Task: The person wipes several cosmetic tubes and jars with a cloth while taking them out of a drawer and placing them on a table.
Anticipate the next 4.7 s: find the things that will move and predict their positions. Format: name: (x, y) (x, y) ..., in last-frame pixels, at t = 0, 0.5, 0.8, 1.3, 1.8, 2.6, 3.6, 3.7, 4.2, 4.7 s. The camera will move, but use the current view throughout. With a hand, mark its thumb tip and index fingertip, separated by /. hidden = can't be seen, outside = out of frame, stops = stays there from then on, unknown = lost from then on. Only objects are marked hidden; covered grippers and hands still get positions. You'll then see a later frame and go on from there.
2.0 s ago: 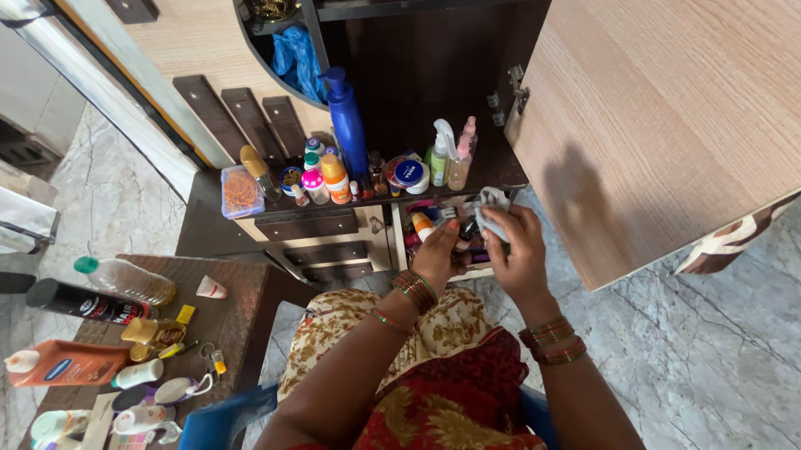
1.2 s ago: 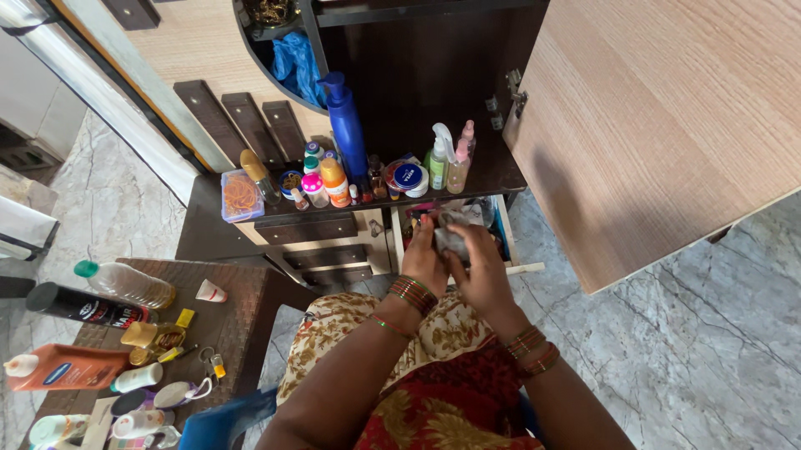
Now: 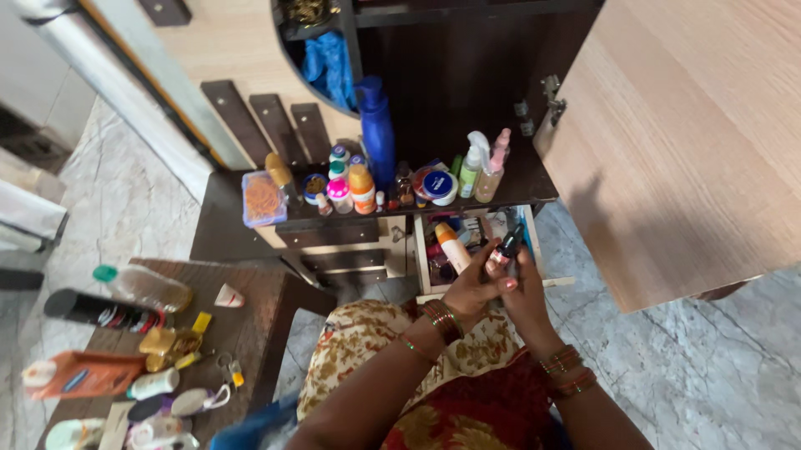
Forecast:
grey cloth: (493, 273) (493, 269) (480, 245) (457, 244) (370, 253) (298, 311) (273, 316) (290, 297) (379, 251) (350, 272)
small dark nail polish bottle: (507, 246) (531, 222) (515, 188) hidden hidden hidden hidden hidden hidden hidden
white lotion bottle: (156, 432) (156, 432) (156, 432) (156, 432) (156, 432) (156, 432) (195, 353) (234, 330) (330, 282) (323, 298)
left hand: (511, 283)/(499, 241) (497, 273)/(493, 261) (484, 251)/(474, 233) (462, 250)/(454, 241) (371, 252)/(367, 252) (283, 307)/(281, 294) (185, 378)/(170, 345) (225, 350)/(214, 313) (289, 295)/(334, 258) (298, 310)/(342, 257)
right hand: (491, 266)/(498, 250) (512, 228)/(516, 218) (506, 191)/(516, 177) (471, 232)/(471, 216) (351, 273)/(358, 249) (300, 324)/(284, 299) (278, 328)/(263, 296) (293, 309)/(283, 275) (372, 267)/(383, 231) (346, 286)/(346, 259)

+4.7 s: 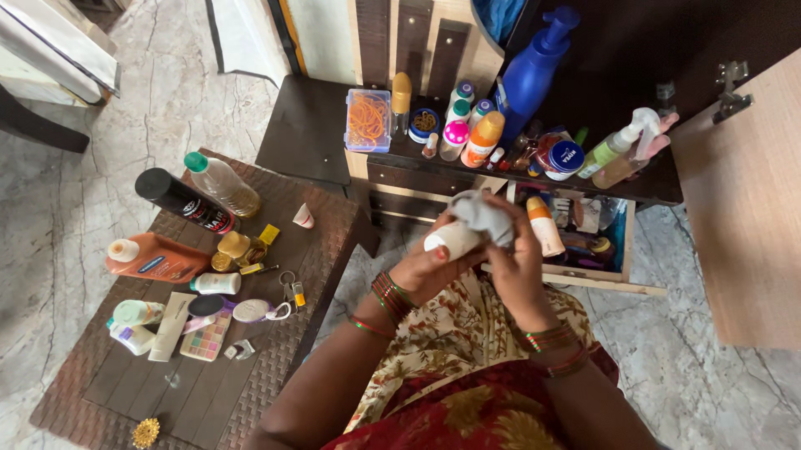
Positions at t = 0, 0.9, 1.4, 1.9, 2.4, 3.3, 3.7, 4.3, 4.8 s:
grey cloth: (483, 217) (443, 222) (502, 207) (451, 228) (459, 244) (484, 215) (491, 212) (504, 211) (476, 211)
white lotion bottle: (453, 240) (456, 236) (458, 233) hidden hidden (448, 229) (450, 231) (477, 252) (455, 247)
left hand: (443, 249)/(472, 199) (414, 226)/(457, 204) (439, 240)/(460, 206) (431, 237)/(458, 189) (469, 279)/(457, 184) (407, 208)/(456, 188) (405, 202)/(472, 210) (437, 212)/(491, 230) (428, 229)/(479, 218)
right hand: (476, 232)/(480, 202) (454, 251)/(448, 220) (519, 229)/(507, 201) (470, 255)/(450, 230) (478, 262)/(456, 251) (488, 230)/(477, 206) (495, 229)/(484, 202) (518, 218)/(510, 190) (494, 230)/(480, 208)

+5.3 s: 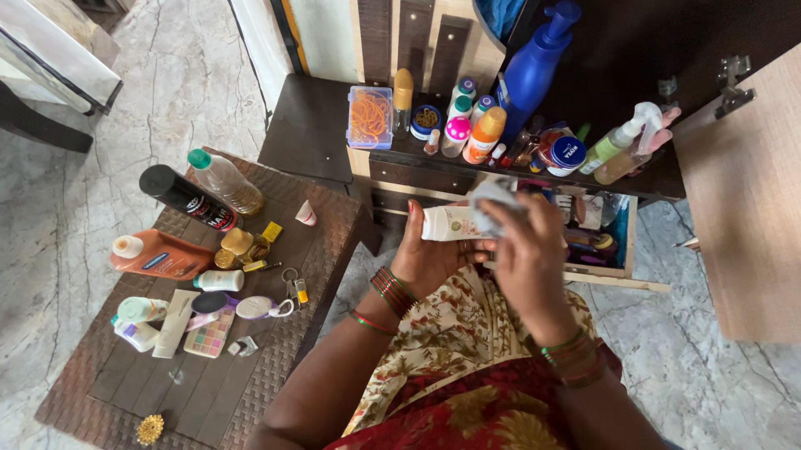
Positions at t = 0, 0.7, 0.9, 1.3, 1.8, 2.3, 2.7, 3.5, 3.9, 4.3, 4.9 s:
grey cloth: (492, 206) (457, 215) (469, 208) (440, 227) (475, 222) (494, 203) (491, 203) (462, 227) (497, 205) (504, 199) (489, 211)
white lotion bottle: (454, 224) (433, 229) (439, 225) (478, 208) (454, 237) (465, 236) (459, 234) (482, 202) (468, 234) (472, 237) (459, 235)
left hand: (408, 200)/(476, 203) (428, 232)/(467, 198) (423, 230)/(475, 200) (405, 211)/(470, 207) (437, 212)/(463, 207) (455, 213)/(472, 204) (443, 208)/(466, 205) (437, 204)/(469, 206) (448, 211)/(478, 208) (457, 219)/(480, 217) (444, 212)/(465, 197)
right hand: (501, 221)/(489, 199) (467, 245)/(449, 218) (471, 231)/(458, 203) (451, 255)/(430, 229) (487, 241)/(465, 222) (500, 220)/(491, 195) (496, 219)/(482, 197) (474, 249)/(457, 229) (502, 225)/(489, 203) (511, 219)/(495, 198) (495, 224)/(479, 207)

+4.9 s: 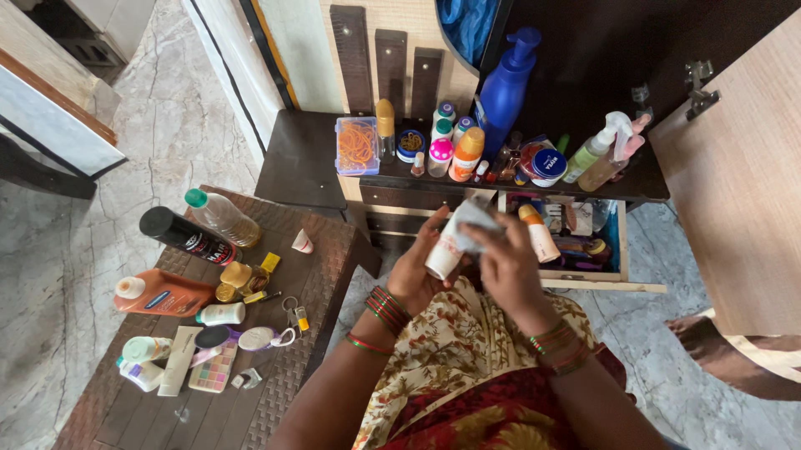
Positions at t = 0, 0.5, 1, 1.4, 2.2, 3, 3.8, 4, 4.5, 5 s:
grey cloth: (473, 225) (479, 218) (476, 208) (439, 236) (411, 181) (400, 187) (460, 162) (455, 176) (438, 202) (433, 194)
white lotion bottle: (447, 250) (449, 243) (448, 244) (443, 209) (407, 218) (420, 158) (423, 185) (419, 183) (401, 175) (424, 187)
left hand: (430, 229)/(450, 214) (435, 229)/(455, 244) (430, 227)/(454, 227) (414, 216)/(434, 206) (387, 204)/(414, 210) (383, 179)/(409, 186) (389, 164)/(435, 166) (376, 165)/(422, 158) (426, 186)/(409, 157) (438, 204)/(427, 166)
right hand: (481, 238)/(462, 222) (486, 240)/(469, 217) (489, 232)/(468, 210) (453, 247)/(427, 236) (431, 203)/(402, 188) (416, 199)/(390, 193) (454, 179)/(450, 145) (445, 181)/(446, 156) (434, 193)/(427, 178) (458, 211)/(428, 189)

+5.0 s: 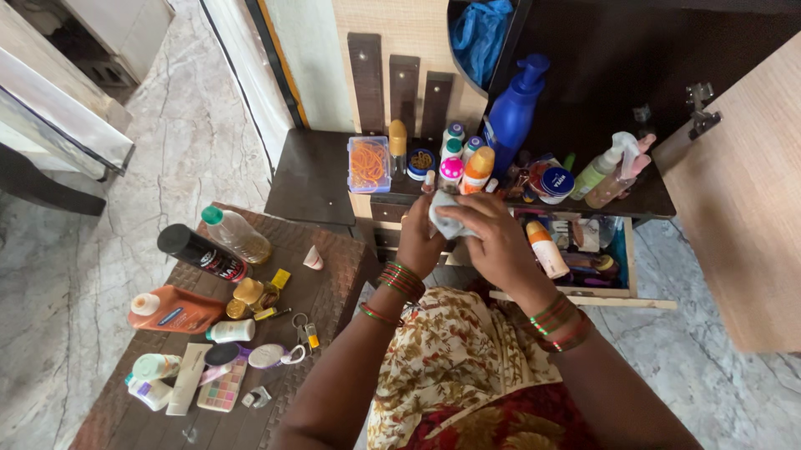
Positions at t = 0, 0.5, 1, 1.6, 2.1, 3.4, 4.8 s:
grey cloth: (448, 214) (481, 230) (452, 236) (452, 232) (456, 217) (547, 247) (549, 233)
white lotion bottle: (437, 207) (457, 219) (460, 213) (433, 198) (445, 187) (562, 223) (639, 196)
left hand: (450, 224)/(440, 187) (466, 239)/(459, 207) (464, 236)/(462, 204) (429, 204)/(423, 195) (431, 198)/(441, 184) (518, 257)/(516, 225) (539, 251)/(538, 243)
right hand: (472, 231)/(443, 209) (501, 236)/(471, 224) (465, 243)/(443, 230) (455, 243)/(443, 214) (458, 241)/(443, 217) (523, 249)/(533, 226) (541, 236)/(554, 219)

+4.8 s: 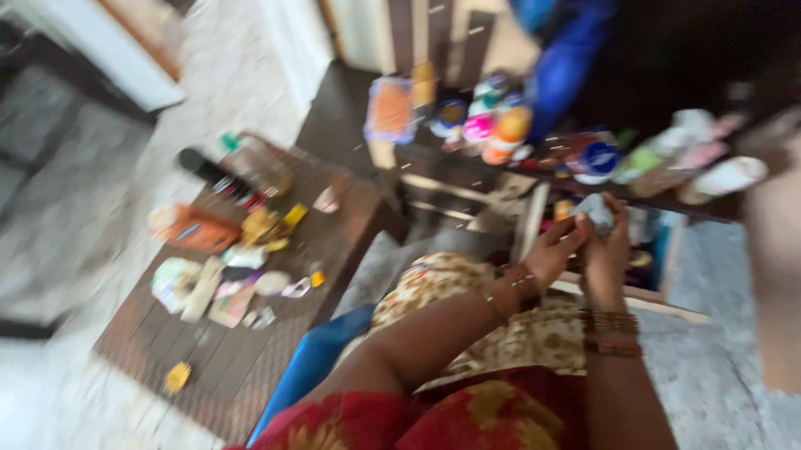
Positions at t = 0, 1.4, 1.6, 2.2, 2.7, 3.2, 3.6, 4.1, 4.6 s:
grey cloth: (593, 212) (304, 287) (305, 285) (307, 259) (421, 189) (440, 180) (397, 228) (394, 234) (400, 242)
cream cosmetic tube: (202, 289) (203, 282) (212, 279) (258, 262) (355, 231) (363, 219) (354, 200) (367, 199) (373, 213)
left hand: (578, 230)/(580, 220) (238, 298)/(222, 278) (237, 293)/(224, 279) (277, 251)/(297, 241) (376, 195)/(415, 186) (380, 202)/(424, 201) (352, 197)/(405, 189) (366, 193)/(405, 197) (389, 200)/(412, 199)
right hand: (582, 214)/(602, 197) (305, 302)/(284, 273) (308, 303)/(288, 271) (303, 281)/(285, 241) (416, 200)/(411, 161) (440, 193)/(432, 159) (404, 247)/(379, 221) (392, 254)/(375, 235) (401, 269)/(381, 243)

